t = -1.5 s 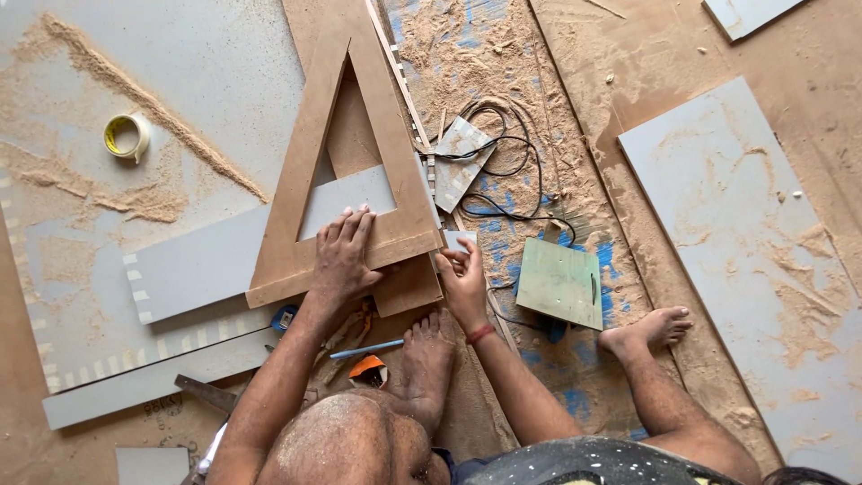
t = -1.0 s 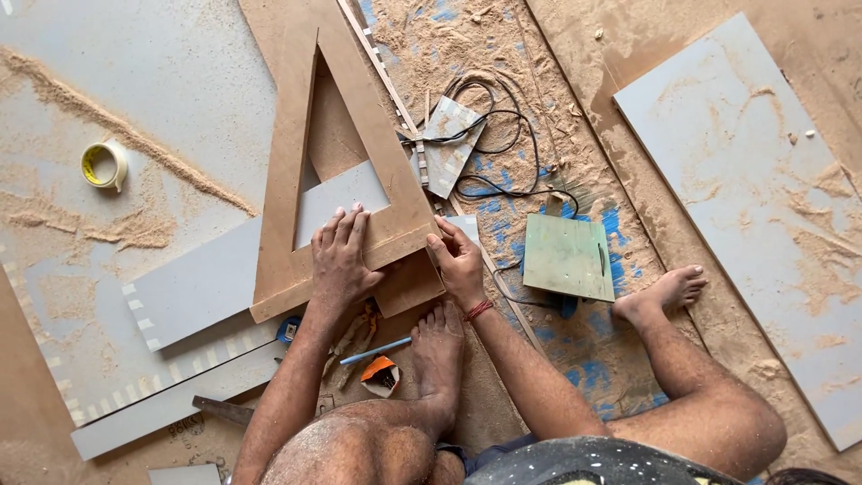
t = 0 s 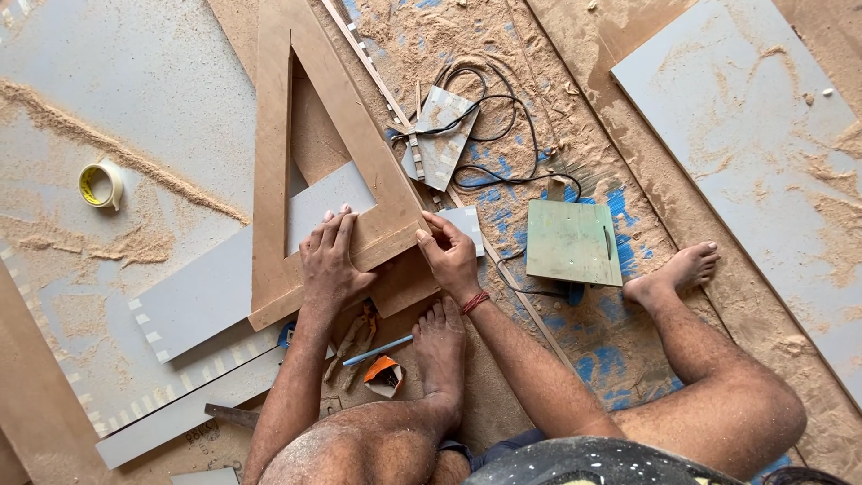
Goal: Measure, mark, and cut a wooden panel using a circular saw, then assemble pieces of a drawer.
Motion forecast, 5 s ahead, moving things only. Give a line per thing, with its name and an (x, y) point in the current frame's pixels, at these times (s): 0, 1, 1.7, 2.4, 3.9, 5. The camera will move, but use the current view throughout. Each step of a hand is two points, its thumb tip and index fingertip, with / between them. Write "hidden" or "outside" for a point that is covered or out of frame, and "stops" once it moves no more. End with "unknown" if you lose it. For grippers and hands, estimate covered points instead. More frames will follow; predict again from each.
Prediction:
wooden triangular set square: (321, 172) (321, 170) (271, 179) (185, 186) stops
long grey laminated plywood panel: (269, 259) (269, 259) (269, 259) (292, 253) (324, 347) (339, 369)
left hand: (376, 274)/(353, 217) (378, 268)/(353, 215) (346, 278)/(312, 205) (299, 271)/(238, 229) (325, 353)/(305, 340) (263, 401)/(273, 383)
right hand: (420, 234)/(423, 215) (406, 194)/(408, 172) (477, 286)/(474, 270) (467, 306)/(465, 288) (488, 286)/(491, 264) (515, 316)/(501, 295)

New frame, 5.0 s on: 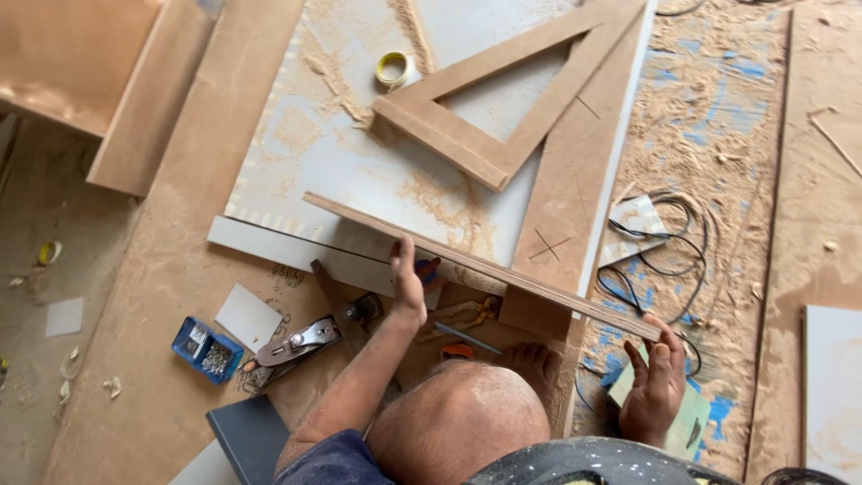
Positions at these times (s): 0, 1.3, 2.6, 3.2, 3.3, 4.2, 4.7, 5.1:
long grey laminated plywood panel: (482, 267) (509, 281) (561, 282) (608, 239) (631, 199) outside outside outside
left hand: (407, 238)/(400, 237) (467, 220)/(474, 216) (471, 209)/(518, 215) (558, 224)/(556, 235) (591, 209)/(589, 222) outside outside outside
right hand: (664, 345)/(656, 325) (650, 439)/(659, 414) (676, 417)/(691, 411) (683, 443)/(698, 429) (699, 437)/(703, 422) outside outside outside

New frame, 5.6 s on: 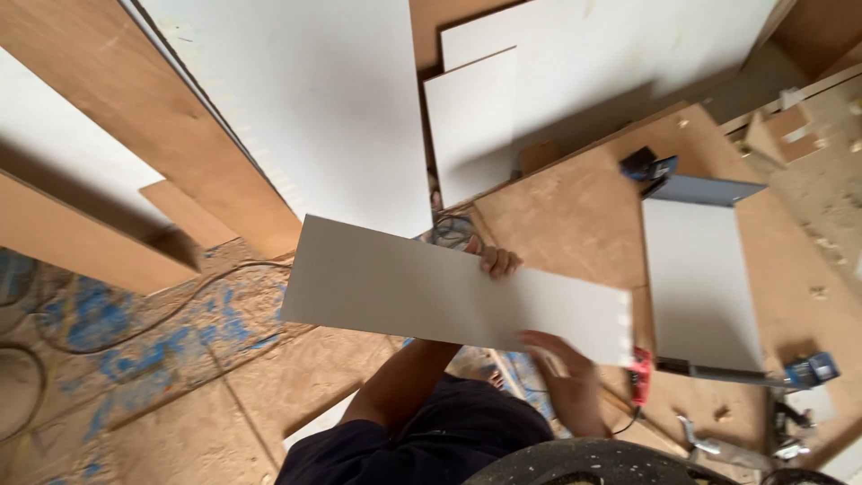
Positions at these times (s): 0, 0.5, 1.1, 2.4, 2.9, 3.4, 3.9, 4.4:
long grey laminated plywood panel: (451, 294) (490, 262) (473, 282) (729, 337) (679, 335) (703, 319) (771, 370) (756, 360)
left hand: (475, 235)/(486, 266) (488, 192)/(485, 230) (485, 223)/(498, 236) (692, 299)/(685, 295) (693, 283)/(683, 296) (737, 275)/(731, 289) (770, 322)/(762, 334) (766, 323)/(788, 332)
right hand: (529, 351)/(526, 337) (670, 349)/(682, 338) (680, 368)/(672, 364) (633, 405)/(628, 390) (647, 372)/(629, 366) (647, 325)/(637, 325) (684, 327)/(682, 329) (691, 342)/(701, 345)

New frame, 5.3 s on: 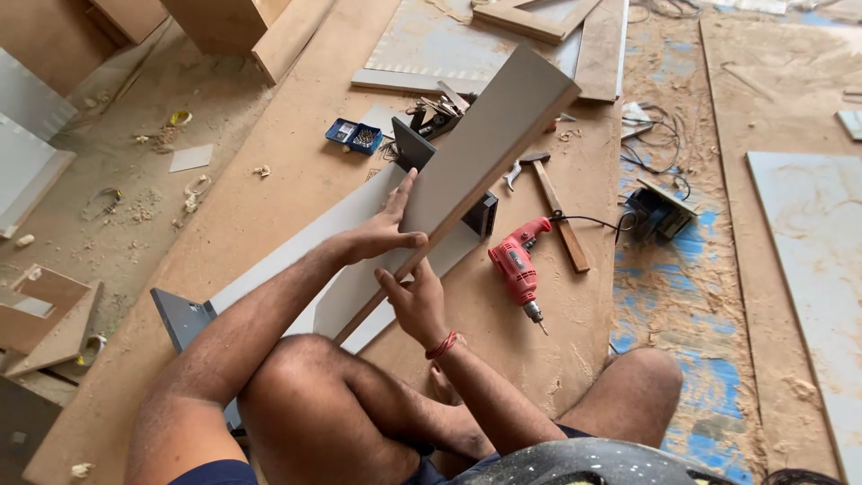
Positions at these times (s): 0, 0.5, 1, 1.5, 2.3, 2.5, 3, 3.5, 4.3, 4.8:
long grey laminated plywood panel: (442, 189) (440, 219) (439, 257) (436, 274) (415, 237) (420, 228) (444, 222) (456, 221) (504, 264) (489, 268)
left hand: (423, 236)/(408, 174) (405, 200)/(441, 209) (409, 235)/(445, 254) (401, 249)/(424, 274) (370, 232)/(364, 257) (385, 228)/(373, 252) (409, 218)/(400, 236) (436, 205)/(422, 224) (463, 241)/(475, 270) (456, 231)/(480, 271)
right hand: (378, 272)/(396, 253) (394, 300)/(413, 251) (461, 263)/(487, 249) (476, 259)/(455, 267) (465, 266)/(445, 229) (469, 264)/(461, 215) (476, 265)/(489, 207) (487, 252)/(481, 231) (512, 270)/(501, 251) (515, 261)/(504, 245)

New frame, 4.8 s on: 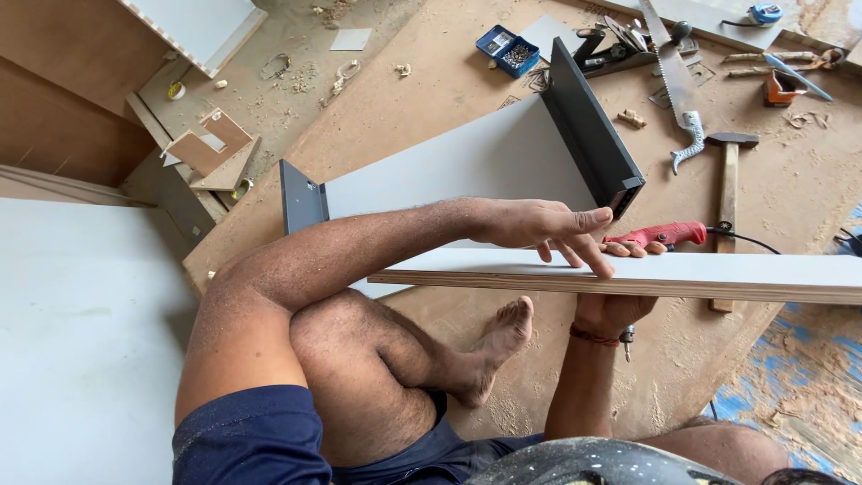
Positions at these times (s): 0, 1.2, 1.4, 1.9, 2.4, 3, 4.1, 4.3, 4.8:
long grey laminated plywood panel: (620, 273) (638, 284) (633, 284) (589, 278) (595, 267) (486, 223) (438, 289) (436, 294) (426, 300)
left hand: (603, 217)/(606, 272) (601, 205)/(622, 257) (595, 205)/(612, 257) (600, 291)/(606, 269) (574, 279)/(622, 252) (461, 231)/(461, 212) (440, 295)/(442, 283) (440, 299)/(446, 284) (445, 309)/(446, 286)
right hand: (660, 280)/(656, 254) (688, 291)/(676, 266) (681, 295)/(672, 270) (662, 289)/(652, 258) (641, 279)/(636, 250) (520, 273)/(541, 251) (525, 295)/(527, 284) (530, 296)/(531, 285) (558, 301)/(560, 290)

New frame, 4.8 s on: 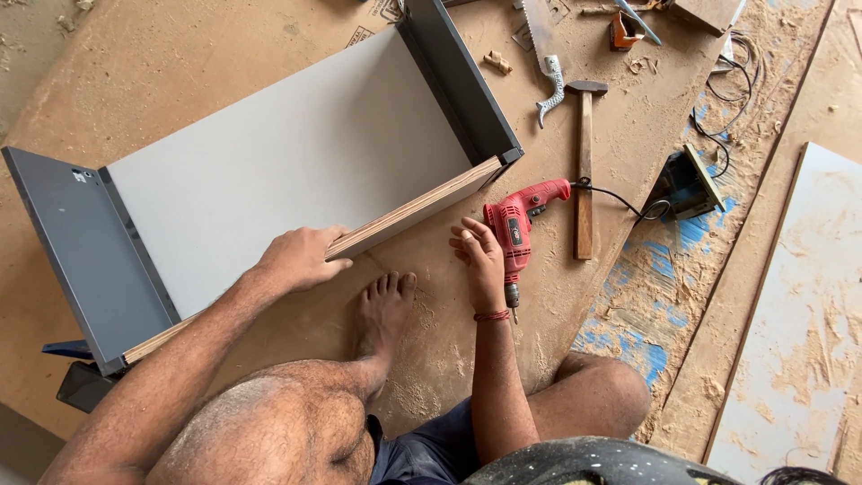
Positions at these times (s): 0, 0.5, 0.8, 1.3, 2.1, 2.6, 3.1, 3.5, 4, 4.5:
long grey laminated plywood panel: (321, 259) (322, 204) (361, 63) outside (336, 56) (262, 76) (453, 1) (315, 175) (338, 213) (333, 241)
left hand: (347, 265)/(340, 236) (331, 197)/(320, 178) (279, 77)/(292, 64) outside (241, 41)/(323, 20) (244, 88)/(302, 76) (361, 75)/(311, 56) (356, 175)/(323, 158) (375, 212)/(346, 200) (370, 235)/(346, 226)
right hand: (466, 233)/(464, 218) (457, 223)/(455, 209) (377, 260)/(382, 212) (486, 173)/(505, 145) (504, 180)/(518, 146) (481, 208)/(497, 188) (415, 233)/(422, 203) (445, 232)/(446, 213) (449, 235)/(449, 217) (444, 243)/(444, 226)

